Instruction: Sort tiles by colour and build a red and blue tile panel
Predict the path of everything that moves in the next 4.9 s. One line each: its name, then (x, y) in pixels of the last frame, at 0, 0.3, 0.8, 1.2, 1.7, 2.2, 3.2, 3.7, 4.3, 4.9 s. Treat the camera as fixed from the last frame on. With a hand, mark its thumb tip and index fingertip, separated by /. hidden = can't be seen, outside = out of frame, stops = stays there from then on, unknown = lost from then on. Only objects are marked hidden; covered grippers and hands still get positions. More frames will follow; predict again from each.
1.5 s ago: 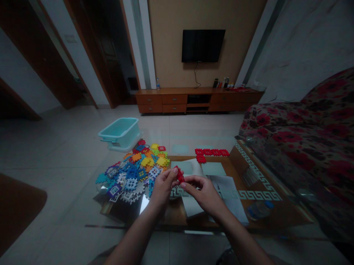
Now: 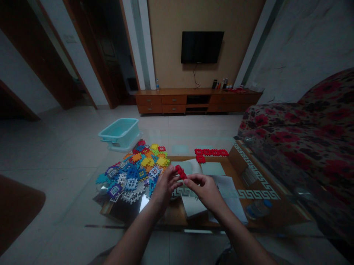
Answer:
red interlocking tile: (180, 172) (192, 161) (215, 159) (210, 159) stops
left hand: (172, 165)/(179, 168) (165, 164)/(175, 166) (164, 163)/(177, 166) (165, 163)/(178, 167) (166, 163)/(178, 167) (166, 164)/(178, 167) stops
right hand: (184, 180)/(185, 180) (194, 166)/(196, 169) (214, 162)/(217, 163) (211, 163)/(215, 164) stops

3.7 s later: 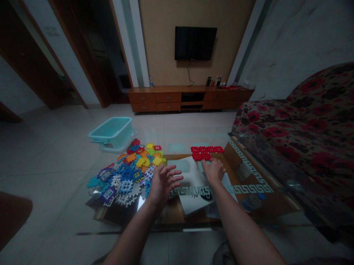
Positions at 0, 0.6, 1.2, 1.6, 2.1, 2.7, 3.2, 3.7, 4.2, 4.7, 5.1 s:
left hand: (163, 164)/(176, 167) (164, 163)/(175, 167) (165, 163)/(176, 167) (165, 163)/(176, 167) (166, 163)/(175, 167) (163, 164)/(164, 165) (160, 164)/(156, 157) (153, 151)/(147, 146) (161, 151)/(161, 149) (159, 152)/(156, 147) (157, 152)/(156, 150)
right hand: (206, 161)/(210, 161) (206, 161)/(210, 161) (205, 161)/(211, 161) (205, 161)/(211, 161) (207, 162)/(212, 161) (190, 178)/(190, 175) (172, 219)/(173, 213) (172, 224)/(171, 212) (168, 225)/(167, 211) unknown

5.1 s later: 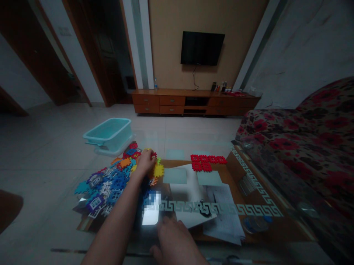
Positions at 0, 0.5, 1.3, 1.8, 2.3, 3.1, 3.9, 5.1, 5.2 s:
red window tile: (153, 155) (138, 151) (136, 154) (136, 155) (137, 154) (140, 147) (186, 195) (191, 192) (192, 192)
red interlocking tile: hidden hidden hidden (133, 147) (134, 147) (137, 147) (171, 192) (176, 193) (176, 193)
left hand: (154, 158)/(153, 156) (138, 152)/(136, 147) (137, 156)/(134, 156) (140, 156)/(134, 155) (140, 155)/(135, 151) (140, 149)/(140, 145) (188, 194)/(178, 191) (169, 176)/(179, 180) (170, 179)/(177, 182)
right hand: (155, 251)/(154, 229) (156, 253)/(156, 234) (155, 254)/(154, 229) (153, 257)/(154, 230) (154, 254)/(155, 228) (158, 244)/(158, 231) (193, 191)/(191, 186) (197, 195)/(200, 186) (197, 195)/(201, 181)

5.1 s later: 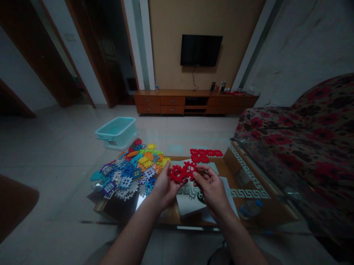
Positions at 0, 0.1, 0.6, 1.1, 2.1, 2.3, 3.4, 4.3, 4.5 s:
red window tile: (189, 171) (190, 171) (192, 171) (195, 170) (192, 171) (189, 172) (189, 180) (186, 186) (185, 186)
red interlocking tile: (177, 174) (177, 174) (178, 171) (187, 166) (191, 172) (188, 172) (189, 180) (185, 187) (184, 187)
left hand: (171, 162)/(179, 164) (172, 164)/(178, 166) (187, 173)/(184, 166) (187, 172)/(183, 164) (192, 180)/(190, 174) (191, 181)/(187, 172) (191, 190)/(187, 178) (187, 177)/(188, 180) (188, 178)/(188, 183)
right hand: (193, 172)/(196, 168) (193, 172)/(197, 164) (195, 171)/(198, 165) (198, 170)/(201, 164) (194, 173)/(192, 166) (192, 174)/(190, 167) (189, 192)/(185, 169) (190, 192)/(185, 174) (189, 192)/(185, 175)

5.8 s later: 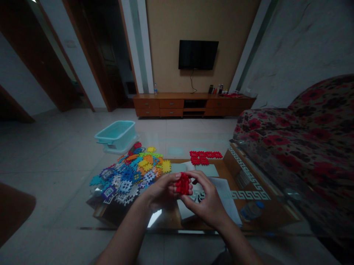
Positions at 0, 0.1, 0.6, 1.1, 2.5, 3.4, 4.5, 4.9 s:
red window tile: (184, 185) (184, 185) (184, 186) (184, 189) (184, 188) (184, 186) (182, 173) (182, 173)
red interlocking tile: (182, 185) (182, 185) (182, 186) (182, 189) (183, 189) (183, 186) (182, 173) (182, 173)
left hand: (181, 176)/(189, 180) (181, 176)/(189, 180) (180, 173)/(188, 182) (181, 177)/(184, 183) (182, 178)/(186, 188) (184, 176)/(189, 185) (181, 170)/(182, 169) (181, 170)/(183, 170)
right hand: (185, 194)/(185, 176) (186, 194)/(184, 176) (188, 195)/(185, 178) (186, 197)/(185, 180) (185, 198)/(184, 180) (186, 193)/(183, 177) (183, 183)/(182, 180) (184, 182)/(183, 180)

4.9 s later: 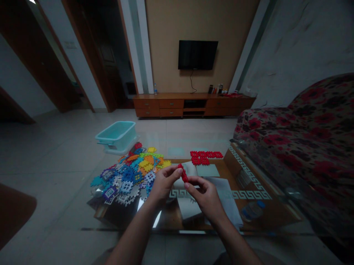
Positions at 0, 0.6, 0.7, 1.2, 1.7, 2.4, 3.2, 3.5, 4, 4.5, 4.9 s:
red window tile: (183, 174) (184, 174) (183, 174) (199, 162) (219, 162) (214, 162) stops
red interlocking tile: (183, 174) (184, 174) (183, 174) (199, 162) (219, 162) (214, 162) stops
left hand: (182, 170)/(184, 170) (182, 170)/(184, 170) (183, 170)/(184, 169) (170, 161)/(177, 163) (169, 160)/(178, 162) (174, 160)/(184, 164) stops
right hand: (185, 183)/(184, 180) (186, 182)/(185, 180) (186, 182)/(185, 180) (202, 167)/(203, 167) (218, 165)/(222, 167) (214, 165)/(219, 166) stops

